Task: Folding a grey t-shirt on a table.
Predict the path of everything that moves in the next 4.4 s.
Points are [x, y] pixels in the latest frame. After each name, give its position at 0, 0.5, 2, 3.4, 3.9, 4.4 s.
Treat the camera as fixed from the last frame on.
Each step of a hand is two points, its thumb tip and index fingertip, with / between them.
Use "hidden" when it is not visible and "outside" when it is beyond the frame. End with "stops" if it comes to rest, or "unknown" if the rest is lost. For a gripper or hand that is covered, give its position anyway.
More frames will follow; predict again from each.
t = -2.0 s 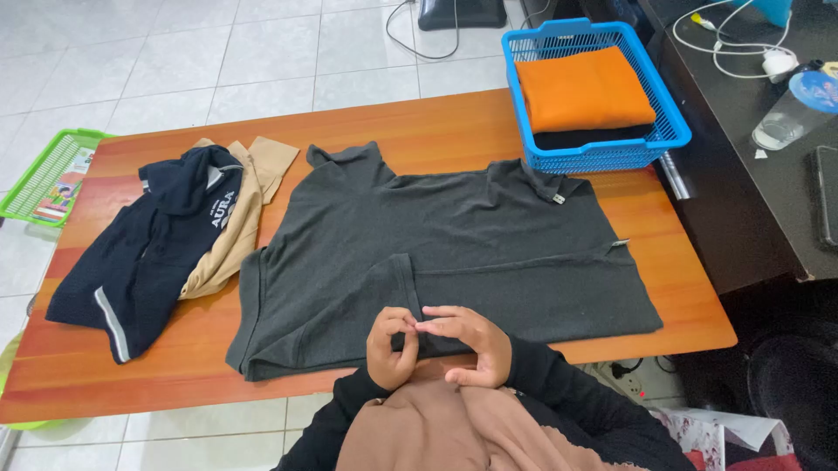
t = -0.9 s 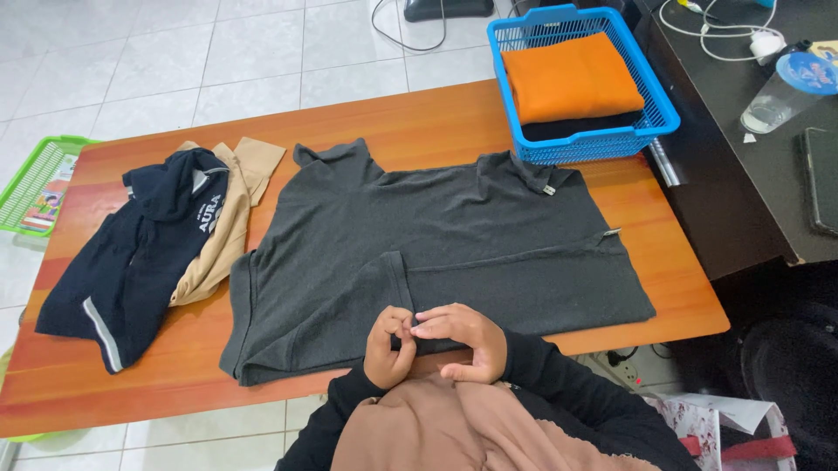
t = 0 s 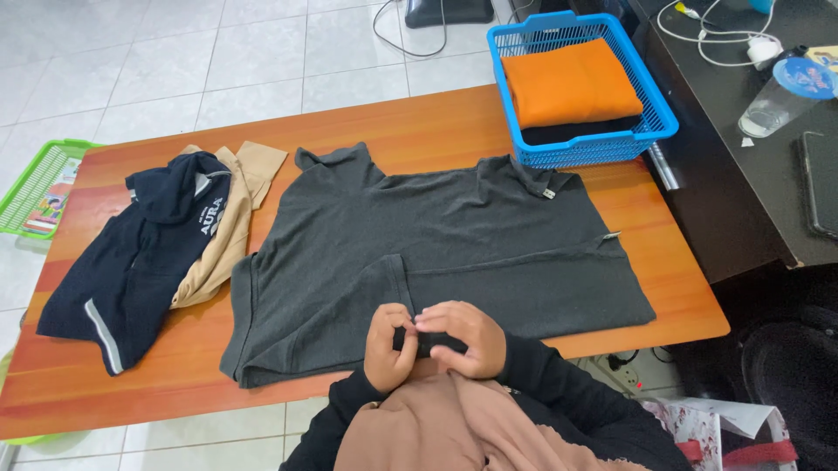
left hand: [411, 329]/[409, 327] [402, 389]/[490, 345] [486, 355]/[499, 260] [423, 366]/[401, 293] [355, 325]/[355, 290] [345, 349]/[336, 307]
right hand: [433, 360]/[422, 331] [437, 364]/[420, 332] [433, 331]/[424, 305] [589, 282]/[602, 247] [633, 258]/[653, 231] [585, 307]/[594, 266]

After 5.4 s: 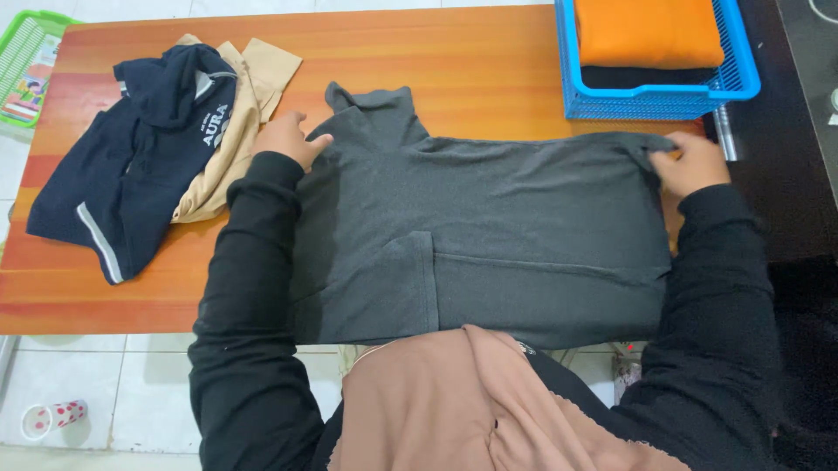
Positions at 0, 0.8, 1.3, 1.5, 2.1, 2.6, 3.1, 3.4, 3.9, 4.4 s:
grey t-shirt: [461, 235] [475, 222] [467, 221] [463, 236] [460, 242] [453, 242] [467, 243] [468, 245] [475, 235] [478, 236]
left hand: [327, 139]/[300, 118] [304, 95]/[297, 95] [295, 124]/[295, 123] [288, 162]/[293, 162] [257, 151]/[258, 139] [297, 184]/[296, 144] [285, 174]/[300, 168] [283, 175]/[299, 168] [290, 181]/[305, 177] [294, 185]/[304, 176]
right hand: [653, 157]/[660, 148] [672, 121]/[679, 115] [689, 161]/[680, 153] [701, 202]/[688, 191] [460, 178]/[453, 152] [360, 150]/[369, 137] [403, 327]/[391, 316] [576, 203]/[574, 188] [646, 173]/[666, 146] [669, 215]/[658, 195]

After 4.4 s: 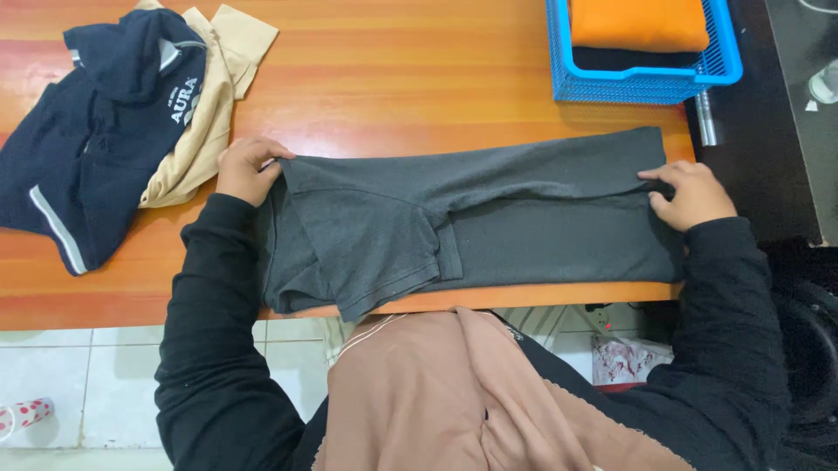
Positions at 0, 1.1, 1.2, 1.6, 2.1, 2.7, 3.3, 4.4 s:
grey t-shirt: [469, 218] [477, 222] [480, 222] [483, 223] [487, 224] [490, 222] [480, 226] [478, 222]
left hand: [277, 167]/[288, 157] [280, 173]/[293, 163] [281, 170]/[292, 158] [273, 162]/[279, 154] [287, 178]/[298, 170] [280, 174]/[300, 171] [275, 164]/[283, 168] [286, 173]/[282, 167]
right hand: [657, 196]/[646, 176] [405, 317]/[389, 281] [399, 304]/[391, 281] [410, 245]/[408, 241] [391, 291]/[388, 280] [443, 237]/[447, 195] [419, 282]/[407, 225] [519, 217]/[521, 185]

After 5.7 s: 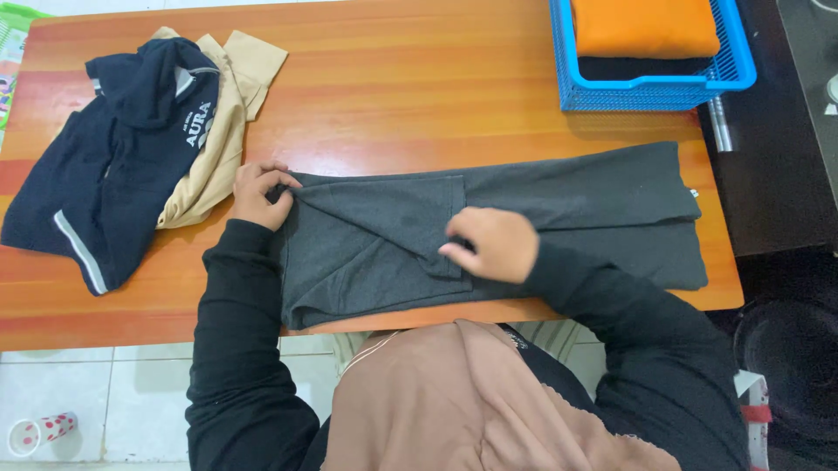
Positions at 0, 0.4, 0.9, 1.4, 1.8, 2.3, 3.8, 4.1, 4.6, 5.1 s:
left hand: [287, 195]/[295, 188] [301, 196]/[293, 188] [300, 194]/[291, 188] [401, 210]/[402, 182] [459, 213]/[438, 169] [460, 212]/[433, 169] [407, 175]/[402, 174] [416, 177]/[411, 169] [465, 244]/[474, 195] [466, 241]/[472, 195]
right hand: [444, 252]/[454, 236] [427, 282]/[433, 246] [460, 280]/[435, 254] [442, 222]/[436, 178] [452, 217]/[452, 170] [545, 178]/[576, 135] [687, 136]/[696, 141] [672, 134]/[708, 121] [744, 131]/[731, 132] [556, 208]/[591, 159]

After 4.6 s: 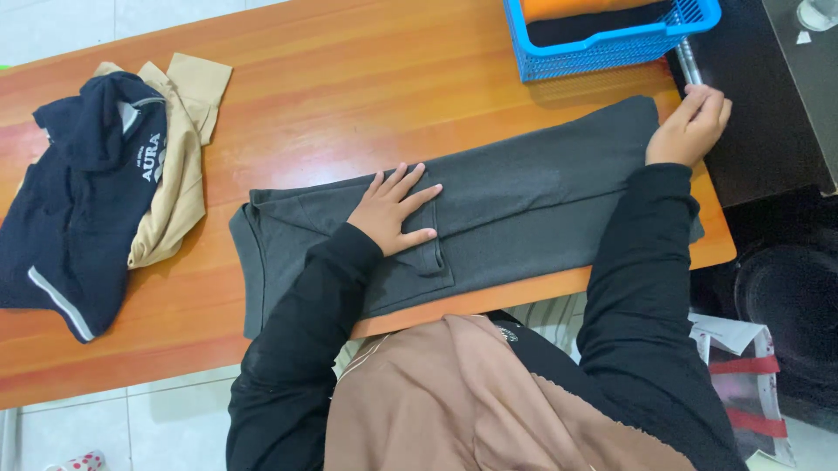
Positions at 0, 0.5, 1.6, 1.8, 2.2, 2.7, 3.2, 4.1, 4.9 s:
left hand: [435, 236]/[438, 187] [436, 234]/[436, 187] [432, 241]/[433, 194] [432, 238]/[430, 193] [425, 230]/[426, 190] [406, 216]/[393, 202] [404, 212]/[397, 199] [405, 221]/[397, 212] [408, 218]/[406, 216]
right hand: [700, 86]/[689, 88] [524, 189]/[552, 135] [442, 197]/[432, 158] [440, 204]/[430, 170] [439, 216]/[426, 179] [440, 258]/[431, 238] [445, 259]/[432, 242] [443, 267]/[432, 249] [445, 268]/[434, 250]

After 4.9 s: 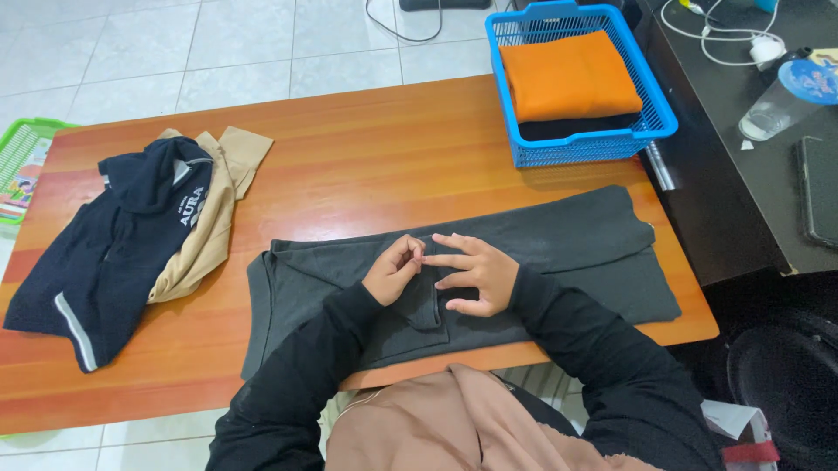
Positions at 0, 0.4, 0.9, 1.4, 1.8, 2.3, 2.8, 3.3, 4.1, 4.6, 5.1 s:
left hand: [420, 261]/[419, 259] [421, 260]/[419, 259] [419, 258]/[413, 253] [424, 264]/[423, 258] [428, 271]/[427, 262] [428, 267]/[424, 258] [427, 263]/[423, 260] [428, 268]/[435, 264] stops
right hand: [452, 306]/[443, 288] [452, 304]/[442, 287] [453, 306]/[445, 290] [455, 307]/[446, 290] [461, 303]/[446, 288] [459, 303]/[447, 286] [461, 303]/[449, 288] [482, 271]/[454, 282] [469, 288]/[450, 288] [467, 292]/[445, 286] [466, 295]/[447, 288]

